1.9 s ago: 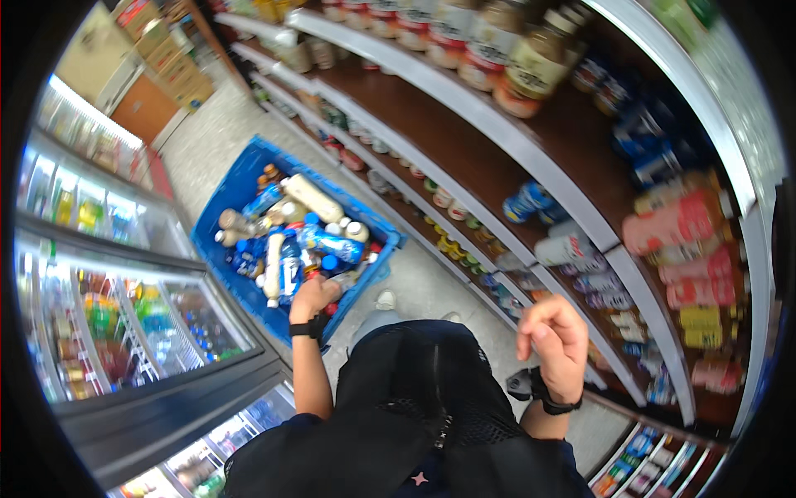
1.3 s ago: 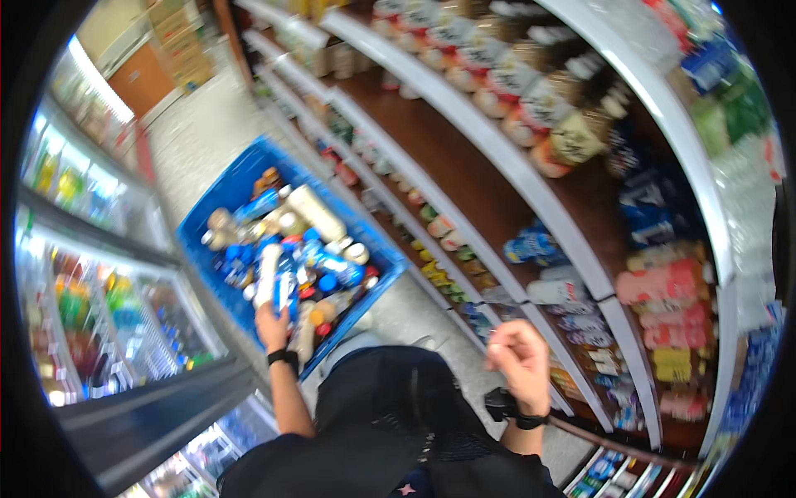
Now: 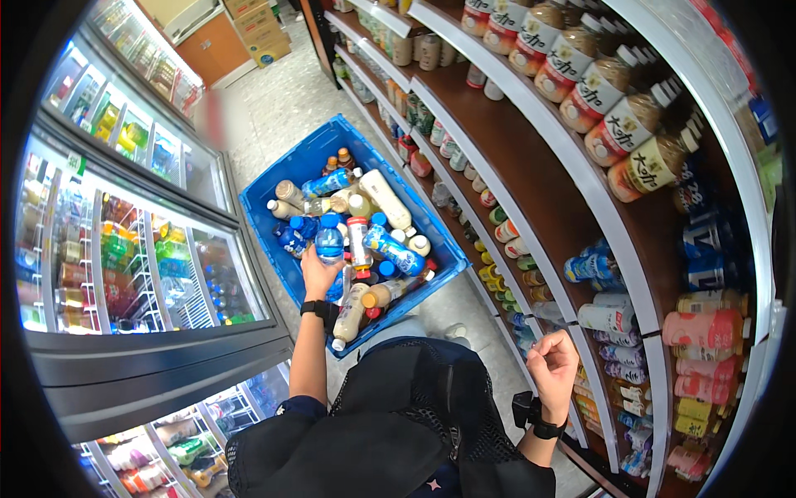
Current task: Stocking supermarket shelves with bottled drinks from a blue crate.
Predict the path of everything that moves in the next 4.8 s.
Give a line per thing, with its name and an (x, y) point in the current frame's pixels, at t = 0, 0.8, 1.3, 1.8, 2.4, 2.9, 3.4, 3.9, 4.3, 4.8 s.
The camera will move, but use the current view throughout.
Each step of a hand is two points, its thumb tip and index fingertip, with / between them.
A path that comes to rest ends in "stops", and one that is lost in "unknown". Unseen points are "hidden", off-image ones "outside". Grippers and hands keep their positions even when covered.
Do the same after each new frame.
blue sports drink bottle with white V label: (330, 249) (345, 254) stops
dark blue 28+ coffee bottle: hidden (298, 241) (299, 238) (310, 228) (430, 321) (446, 317) (435, 290) (439, 275) (448, 274) (532, 296)
dark blue 28+ coffee bottle: hidden hidden hidden hidden hidden hidden (309, 217) (300, 204) (305, 166) (519, 162)
left hand: (343, 261)/(315, 241) (291, 222)/(276, 211) (298, 228)/(283, 228) (312, 230)/(302, 225) (363, 228)/(364, 221) (293, 206)/(292, 217) (309, 213)/(296, 220) (300, 203)/(286, 200) (299, 167)/(286, 169) (511, 177)/(504, 146)
right hand: (526, 352)/(538, 351) (473, 307)/(480, 308) (464, 303)/(468, 304) (451, 318)/(457, 311) (413, 336)/(431, 293) (425, 320)/(449, 289) (414, 289)/(434, 262) (421, 274)/(440, 248) (435, 279)/(450, 247) (525, 313)/(537, 275)

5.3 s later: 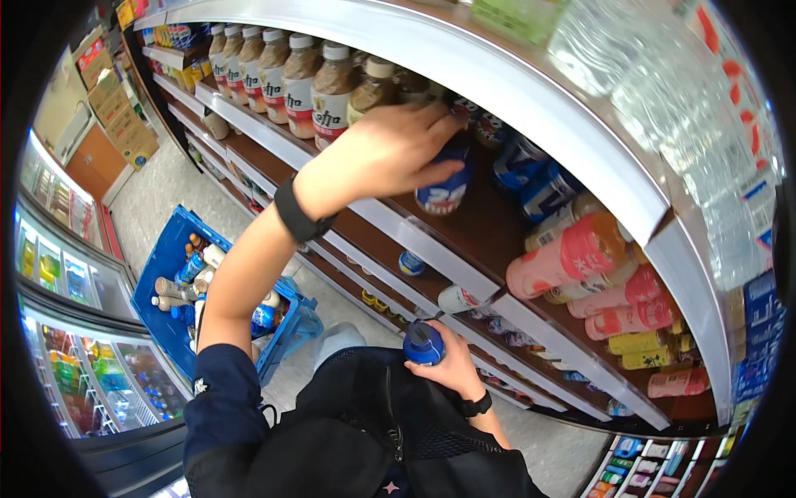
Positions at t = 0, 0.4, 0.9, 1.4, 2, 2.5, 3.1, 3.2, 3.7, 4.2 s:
dark blue 28+ coffee bottle: (424, 345) (443, 346) (434, 317) (463, 252) (475, 149) (478, 151) (466, 132) (470, 131) (476, 133) (502, 139)
dark blue 28+ coffee bottle: (444, 177) (461, 127) (455, 119) (445, 107) stops
left hand: (452, 161)/(455, 120) (467, 108)/(479, 95) (465, 163)/(465, 132) (452, 180)/(459, 145) (417, 195)/(417, 166) (424, 166)/(421, 155) (427, 158)/(420, 153) (427, 158)/(421, 153) (422, 169)/(416, 166) (443, 194)/(438, 165)
right hand: (410, 362)/(429, 320) (432, 360)/(461, 325) (417, 330)/(448, 288) (420, 253)/(466, 203) (439, 125)/(476, 114) (453, 145)/(494, 134) (454, 115)/(488, 101) (459, 109)/(490, 95) (464, 128)/(497, 95) (489, 96)/(540, 72)

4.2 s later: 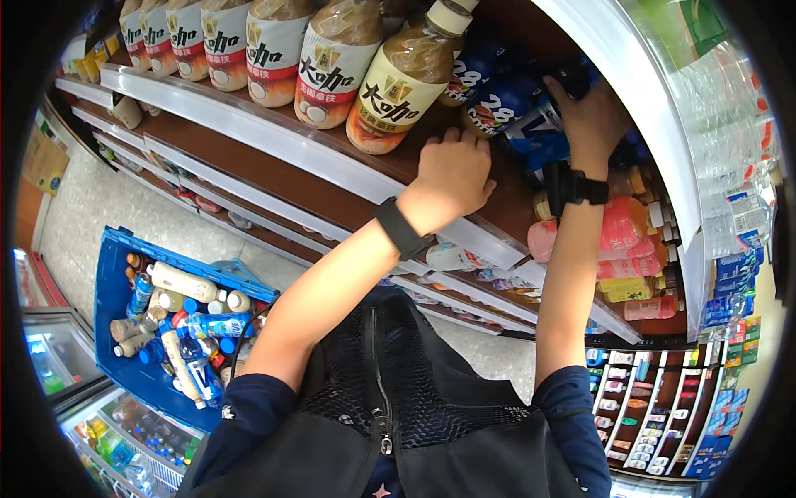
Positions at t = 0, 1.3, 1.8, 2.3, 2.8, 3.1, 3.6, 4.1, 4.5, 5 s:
cream milk tea bottle with white cap: hidden hidden hidden (259, 427) (259, 427) (259, 427) (259, 427) (254, 439) (206, 454) (153, 388)
left hand: (484, 179)/(474, 144) (489, 192)/(491, 131) (488, 211)/(482, 163) (349, 326)/(341, 304) (270, 413)/(254, 414) (274, 425)/(252, 431) (276, 421)/(252, 424) (268, 418)/(252, 424) (233, 425)/(222, 425) (179, 378)/(167, 379)
right hand: (545, 72)/(600, 59) (495, 94)/(519, 120) (501, 128)/(508, 139) (461, 321)/(459, 294) (428, 359)/(421, 337) (417, 381)/(407, 361) (430, 381)/(421, 364) (391, 407)/(382, 387) (356, 423)/(349, 404) (343, 414)/(342, 395)

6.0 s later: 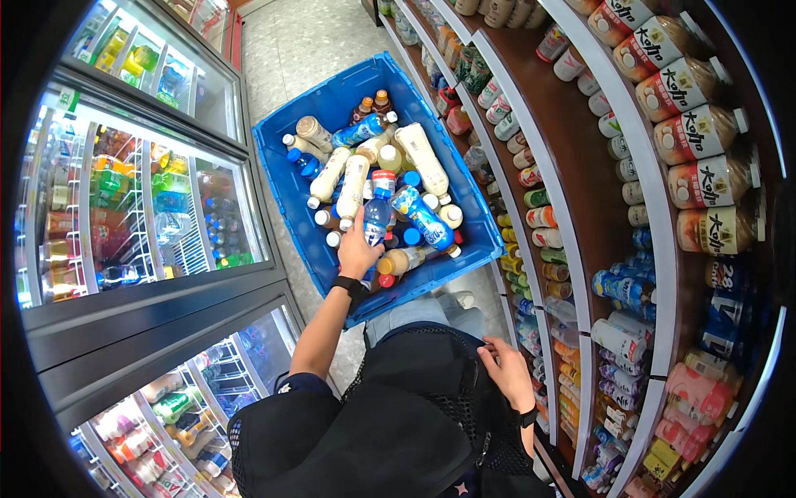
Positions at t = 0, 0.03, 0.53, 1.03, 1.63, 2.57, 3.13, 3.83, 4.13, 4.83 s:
blue sports drink bottle with white V label: (374, 224) (376, 221) (335, 164) (321, 145) stops
cream milk tea bottle with white cap: (352, 188) (352, 188) (352, 188) (349, 184) (329, 165) (348, 125) stops
red-capped bottle with red and white label: (353, 253) (353, 253) (353, 253) (353, 253) (353, 253) (359, 223) (347, 154) (360, 162) stops
red-capped bottle with red and white label: (384, 186) (384, 186) (384, 186) (384, 186) (384, 186) (384, 186) (384, 186) (389, 197) (379, 237) (385, 244)
left hand: (380, 244)/(361, 205) (379, 242)/(360, 203) (327, 176)/(324, 150) (363, 214)/(339, 187) (314, 150)/(300, 151) (367, 235)/(347, 211) (355, 164)/(361, 146) (383, 231)/(361, 214) (365, 271)/(344, 252) (396, 234)/(376, 227)
right hand: (482, 348)/(487, 337) (482, 348)/(487, 337) (473, 358)/(478, 348) (476, 353)/(482, 344) (468, 350)/(473, 341) (469, 332)/(473, 323) (470, 332)/(475, 323) (473, 327)/(478, 319) stops

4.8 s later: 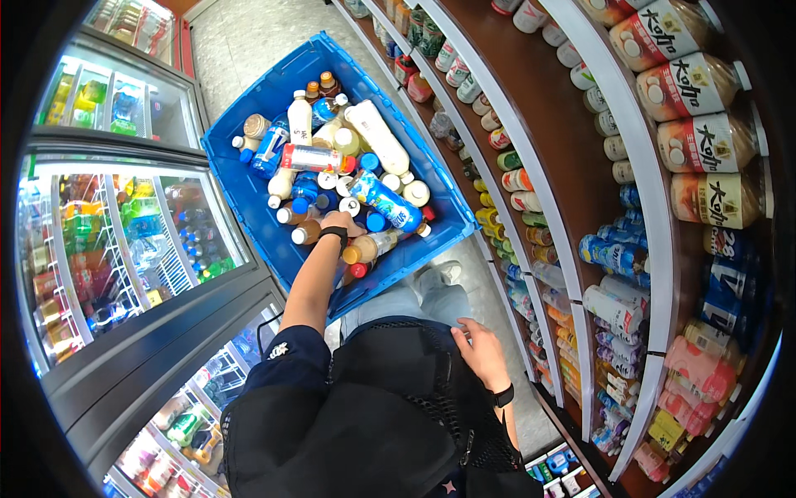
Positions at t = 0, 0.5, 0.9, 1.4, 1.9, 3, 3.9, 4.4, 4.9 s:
dark blue 28+ coffee bottle: hidden (352, 229) (369, 237) (470, 322) (480, 342) (468, 337) (512, 336) (583, 363) (592, 368)
dark blue 28+ coffee bottle: hidden hidden hidden hidden hidden hidden (572, 282) (740, 289) (725, 228)
left hand: (367, 229)/(346, 223) (359, 231)/(340, 225) (375, 253)/(360, 232) (454, 311)/(457, 283) (333, 194)/(324, 189) (328, 202)/(328, 195) (576, 292)/(658, 201) (754, 314)/(769, 300) (748, 239)/(757, 238)
right hand: (455, 328)/(461, 319) (450, 326)/(456, 318) (441, 322)/(449, 302) (449, 332)/(475, 301) (460, 345)/(488, 324) (451, 342)/(476, 316) (499, 345)/(522, 316) (572, 368)/(590, 349) (584, 370)/(598, 356)

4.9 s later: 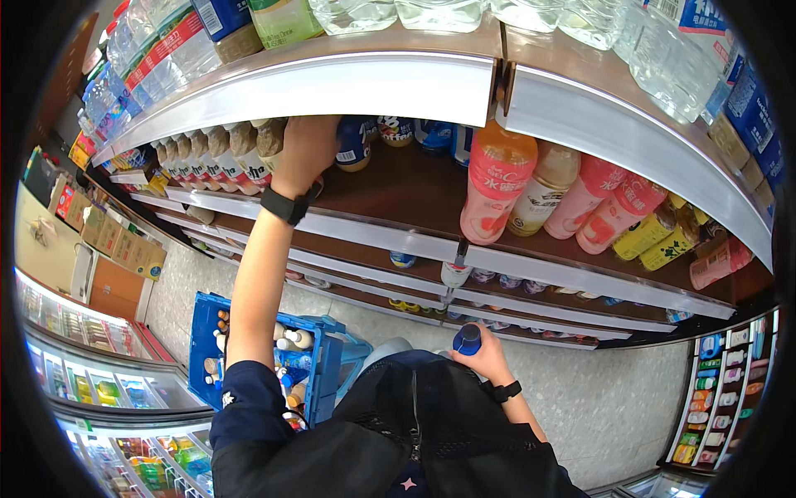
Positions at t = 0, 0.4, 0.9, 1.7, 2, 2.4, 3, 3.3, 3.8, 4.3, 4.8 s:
dark blue 28+ coffee bottle: (468, 340) (459, 345) (473, 350) (471, 371) (479, 377) (479, 373) (419, 324) (379, 221) (387, 168) (388, 152) (384, 144)
left hand: (333, 125)/(342, 104) (361, 140)/(349, 100) (356, 153)/(372, 110) (368, 157)/(319, 129) (368, 160)/(322, 147) (369, 167)/(336, 164) (345, 161)/(338, 178) (337, 165)/(334, 182) (378, 184)/(341, 193) (391, 179)/(357, 182) (391, 172)/(354, 181)
right hand: (451, 350)/(467, 325) (446, 357)/(459, 328) (459, 360)/(474, 334) (457, 377)/(474, 354) (463, 382)/(481, 362) (460, 380)/(479, 359) (408, 340)/(421, 267) (345, 227)/(383, 178) (380, 209)/(413, 158) (393, 202)/(419, 165) (386, 205)/(402, 176)

